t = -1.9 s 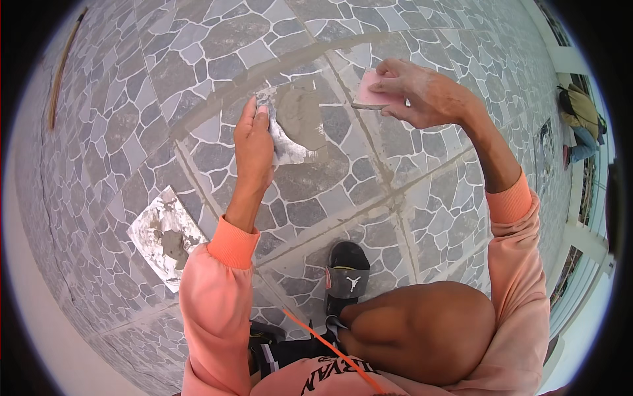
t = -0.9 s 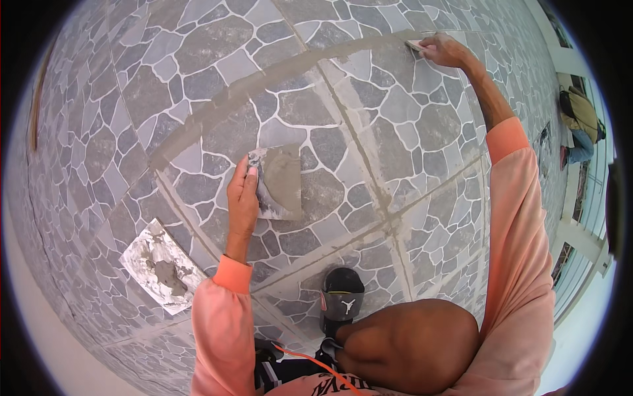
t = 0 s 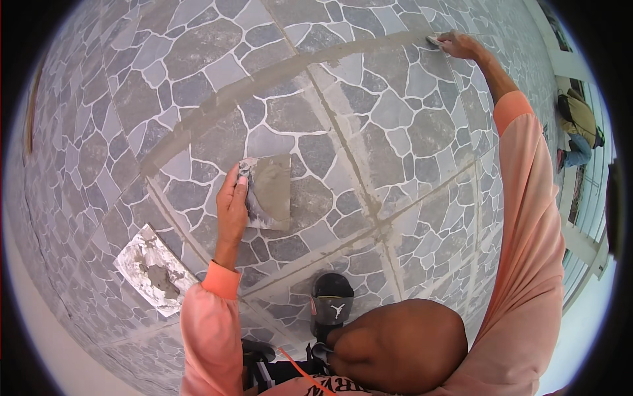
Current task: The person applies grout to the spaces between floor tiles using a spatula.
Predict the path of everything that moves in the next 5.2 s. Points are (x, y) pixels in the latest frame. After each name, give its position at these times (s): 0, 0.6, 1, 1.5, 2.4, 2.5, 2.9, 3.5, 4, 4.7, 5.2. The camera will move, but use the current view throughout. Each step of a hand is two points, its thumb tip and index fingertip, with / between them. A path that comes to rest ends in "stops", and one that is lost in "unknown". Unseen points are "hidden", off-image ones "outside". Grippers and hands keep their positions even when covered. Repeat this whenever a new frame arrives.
pink rubber grout spatula: (436, 42) (444, 31) (382, 39) (249, 68) (132, 169) (141, 174) (152, 165) (138, 184) (121, 191) (102, 290) (108, 194)
metal scraper loaded with grout: (265, 192) (273, 189) (271, 191) (215, 227) (153, 340) (152, 340) (144, 319) (139, 310) (131, 293) (117, 281) (126, 284)
left hand: (244, 178)/(244, 162) (247, 177)/(249, 160) (247, 177)/(249, 160) (180, 223)/(180, 199) (133, 345)/(128, 328) (134, 342)/(129, 325) (131, 321)/(127, 305) (126, 313)/(125, 297) (118, 296)/(118, 282) (104, 283)/(106, 266) (111, 286)/(112, 272)
right hand: (439, 41)/(438, 33) (438, 30)/(444, 28) (378, 37)/(386, 35) (239, 65)/(252, 64) (144, 169)/(141, 165) (152, 173)/(149, 169) (161, 165)/(156, 160) (146, 188)/(143, 183) (131, 198)/(130, 194) (104, 290)/(100, 290) (113, 195)/(110, 190)

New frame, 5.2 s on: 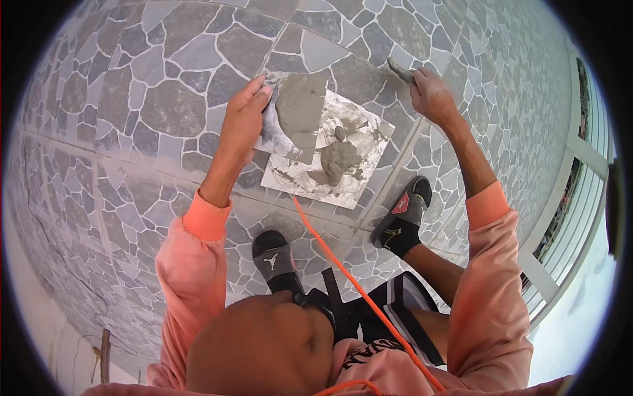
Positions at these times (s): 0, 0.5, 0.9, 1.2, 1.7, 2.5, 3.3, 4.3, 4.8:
pink rubber grout spatula: (401, 71) (373, 73) (341, 60) (329, 58) (422, 97) (303, 43) (282, 29) (271, 20) (291, 11)
metal scraper loaded with grout: (293, 116) (286, 128) (274, 131) (267, 132) (252, 137) (252, 137) (253, 138) (235, 142) (234, 140)
left hand: (266, 90)/(270, 79) (258, 103)/(264, 91) (244, 111)/(251, 96) (239, 111)/(246, 98) (224, 119)/(227, 105) (219, 121)/(223, 107) (222, 124)/(225, 109) (204, 128)/(208, 113) (202, 129)/(206, 114)
right hand: (412, 86)/(411, 79) (383, 88)/(381, 82) (355, 72)/(353, 66) (347, 68)/(351, 63) (417, 98)/(423, 102) (317, 53)/(313, 45) (296, 40)/(295, 33) (284, 18)/(290, 16) (298, 20)/(291, 15)

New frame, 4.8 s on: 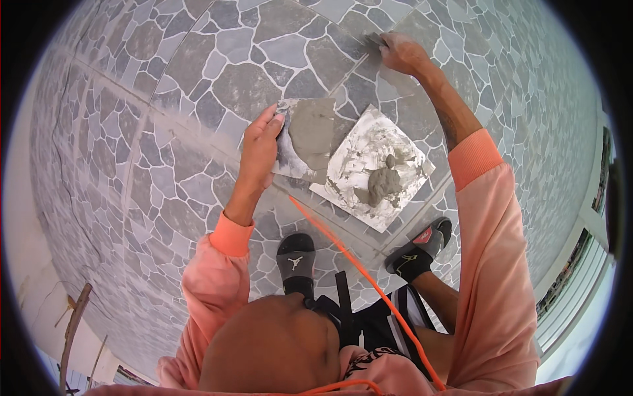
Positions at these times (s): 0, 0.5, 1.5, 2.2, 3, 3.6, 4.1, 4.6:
pink rubber grout spatula: (375, 42) (378, 68) (340, 146) (332, 128) (347, 68) (332, 102) (322, 124) (286, 143)
metal scraper loaded with grout: (304, 139) (274, 137) (298, 161) (279, 158) (250, 184) (245, 183) (219, 177) (224, 179)
left hand: (279, 118)/(282, 107) (248, 122)/(248, 112) (267, 148)/(267, 130) (247, 158)/(251, 139) (222, 182)/(225, 164) (215, 181)/(219, 162) (187, 190)/(189, 171) (196, 186)/(197, 167)
right hand: (380, 51)/(374, 45) (401, 74)/(385, 67) (385, 140)/(350, 139) (362, 125)/(346, 114) (375, 76)/(356, 70) (352, 100)/(343, 94) (335, 129)/(327, 127) (310, 152)/(307, 147)

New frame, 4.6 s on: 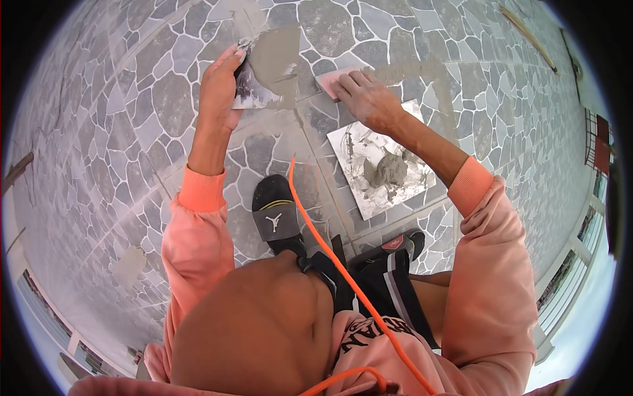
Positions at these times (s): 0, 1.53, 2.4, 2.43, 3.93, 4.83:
pink rubber grout spatula: (334, 83) (319, 89) (442, 68) (441, 69) (395, 8) hidden
metal scraper loaded with grout: (268, 67) (260, 60) (250, 64) (249, 64) (343, 2) hidden
left hand: (241, 50)/(247, 43) (230, 43)/(236, 37) (221, 52)/(231, 42) (223, 51)/(233, 42) outside unknown
right hand: (351, 103)/(349, 98) (332, 99)/(326, 92) (432, 68)/(435, 66) (439, 70)/(443, 69) (431, 48)/(420, 3) unknown

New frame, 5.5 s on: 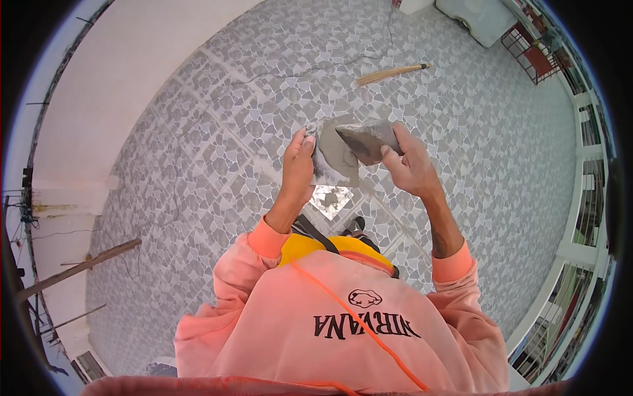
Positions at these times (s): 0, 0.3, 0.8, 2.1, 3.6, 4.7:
pink rubber grout spatula: (368, 141) (386, 132) (346, 156) (392, 260) (281, 112) (172, 115)
metal scraper loaded with grout: (332, 151) (314, 133) (325, 136) (190, 177) (215, 33) (207, 50)
left hand: (311, 138)/(310, 126) (289, 129)/(292, 117) (305, 132)/(314, 121) (174, 179)/(179, 172) (212, 24)/(219, 27) (212, 39)/(220, 44)
right hand: (386, 150)/(385, 140) (398, 141)/(392, 133) (357, 166)/(346, 142) (385, 266)/(390, 263) (271, 114)/(279, 116) (161, 130)/(174, 121)

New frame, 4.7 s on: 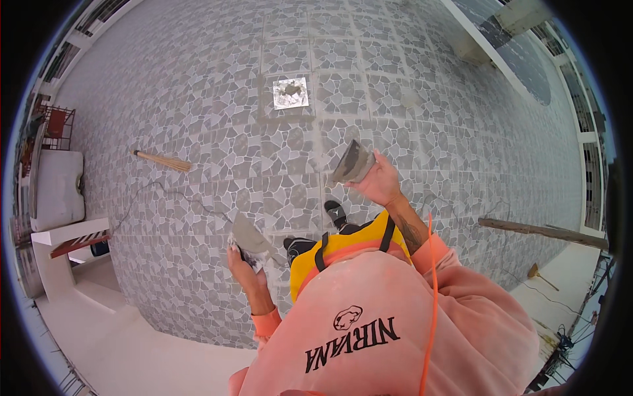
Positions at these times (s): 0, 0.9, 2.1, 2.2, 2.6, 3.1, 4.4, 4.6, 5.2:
pink rubber grout spatula: (352, 163) (288, 174) (280, 152) (282, 146) (270, 114) (264, 102) (261, 128) (264, 148) (275, 187)
metal scraper loaded with grout: (253, 243) (260, 197) (253, 183) (251, 181) (252, 181) (253, 184) (253, 183) (252, 182) (256, 202)
left hand: (235, 247)/(235, 236) (249, 198)/(249, 192) (244, 184)/(247, 184) (242, 182)/(245, 183) (243, 183)/(244, 182) (243, 185)/(244, 185) (245, 183)/(245, 184) (243, 183)/(244, 183) (246, 203)/(250, 203)
right hand: (377, 152)/(353, 149) (296, 165)/(286, 168) (278, 151)/(279, 150) (280, 146)/(281, 145) (272, 115)/(271, 111) (267, 104)/(265, 99) (265, 129)/(262, 127) (266, 146)/(265, 144) (277, 185)/(274, 184)

